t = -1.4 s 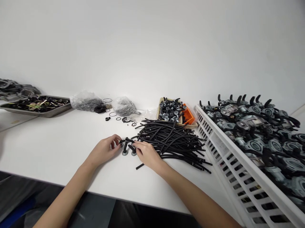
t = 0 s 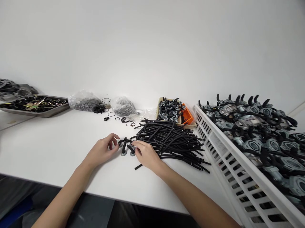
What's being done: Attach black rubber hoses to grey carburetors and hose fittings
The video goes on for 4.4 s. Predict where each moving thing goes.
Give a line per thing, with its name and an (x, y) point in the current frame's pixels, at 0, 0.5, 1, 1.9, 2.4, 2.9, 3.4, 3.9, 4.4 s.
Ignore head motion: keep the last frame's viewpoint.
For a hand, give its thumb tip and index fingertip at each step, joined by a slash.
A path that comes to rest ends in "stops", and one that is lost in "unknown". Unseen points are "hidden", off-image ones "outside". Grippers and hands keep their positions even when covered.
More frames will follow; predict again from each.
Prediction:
left hand: (119, 145)/(119, 141) (123, 150)/(120, 153) (120, 151)/(117, 153) (120, 150)/(118, 152) (120, 150)/(118, 152) (115, 145)/(113, 148) (108, 141)/(106, 147) (123, 123)/(124, 132) (168, 114)/(169, 111)
right hand: (137, 148)/(129, 144) (133, 151)/(132, 151) (132, 149)/(130, 149) (132, 148)/(130, 150) (132, 148)/(130, 149) (136, 144)/(133, 145) (153, 138)/(153, 146) (143, 148)/(146, 157) (140, 150)/(142, 154)

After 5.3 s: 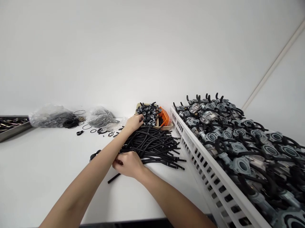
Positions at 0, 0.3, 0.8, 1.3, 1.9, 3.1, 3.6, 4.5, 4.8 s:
grey cap fitting with curved black hose: hidden (141, 118) (137, 125) (130, 136) (126, 137) (93, 149) (93, 150) stops
left hand: (145, 121)/(143, 119) (142, 120)/(141, 118) (133, 123)/(134, 122) (125, 141)/(127, 136) (121, 140)/(125, 133) (92, 148)/(90, 146) (92, 150)/(89, 148) (92, 151)/(89, 151) (93, 152)/(89, 151)
right hand: (114, 162)/(116, 164) (113, 161)/(116, 165) (133, 136)/(129, 141) (130, 137)/(129, 133) (127, 140)/(130, 133) (120, 152)/(116, 146) stops

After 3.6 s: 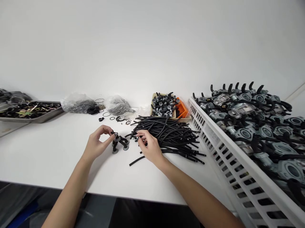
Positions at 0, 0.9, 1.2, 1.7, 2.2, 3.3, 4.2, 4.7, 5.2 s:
left hand: (115, 134)/(112, 133) (115, 136)/(112, 136) (115, 137)/(112, 135) (116, 137)/(115, 136) (117, 137)/(115, 135) (117, 138)/(116, 135) (117, 138)/(116, 133) (154, 175)/(152, 179) (167, 134)/(167, 137)
right hand: (140, 139)/(136, 133) (140, 139)/(136, 133) (140, 140)/(136, 133) (140, 139)/(136, 133) (140, 139)/(135, 134) (139, 140)/(134, 134) (139, 140)/(135, 135) (141, 138)/(136, 133) (163, 123)/(162, 120)

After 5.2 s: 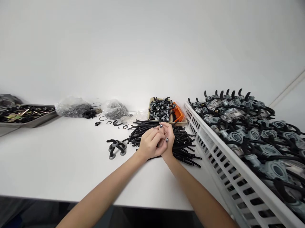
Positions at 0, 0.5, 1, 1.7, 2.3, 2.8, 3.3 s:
grey cap fitting with curved black hose: hidden hidden (171, 118) (161, 129) (161, 132) (161, 131) (160, 129)
left hand: (164, 138)/(164, 141) (162, 140)/(159, 148) (161, 139)/(157, 147) (159, 136)/(159, 127) (160, 136)/(160, 129) (158, 134)/(160, 128) (157, 133)/(156, 129)
right hand: (160, 127)/(159, 124) (165, 123)/(164, 119) (169, 117)/(169, 118) (162, 130)/(161, 124) (165, 132)/(166, 130) (166, 132)/(166, 129) (167, 129)/(162, 123)

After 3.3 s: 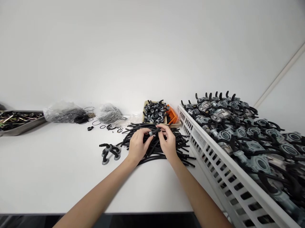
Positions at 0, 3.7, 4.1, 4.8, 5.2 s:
grey cap fitting with curved black hose: (154, 132) (168, 130) (171, 130) (173, 129) (171, 126)
grey metal carburetor: hidden (111, 187) (148, 177) (149, 171) (161, 151)
left hand: (151, 135)/(150, 131) (107, 179)/(97, 191) (152, 169)/(142, 179) (154, 184)/(152, 163) (166, 148)/(161, 144)
right hand: (161, 131)/(157, 125) (165, 127)/(163, 127) (167, 127)/(165, 127) (171, 125)/(169, 127) (176, 119)/(174, 123)

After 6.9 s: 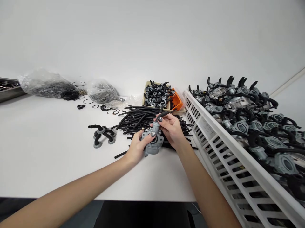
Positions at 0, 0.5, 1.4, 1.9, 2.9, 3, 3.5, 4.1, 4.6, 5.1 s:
grey cap fitting with curved black hose: (158, 120) (157, 120) (153, 118) (152, 117) (153, 118) (153, 118) (154, 119) (155, 119) stops
right hand: (158, 119)/(157, 116) (157, 118)/(156, 116) (160, 113)/(150, 114) (156, 119)/(148, 115) (153, 119)/(151, 119) (153, 120)/(150, 118) (151, 121)/(147, 121) (157, 122)/(149, 122) (155, 123)/(151, 122) (154, 125)/(149, 123)

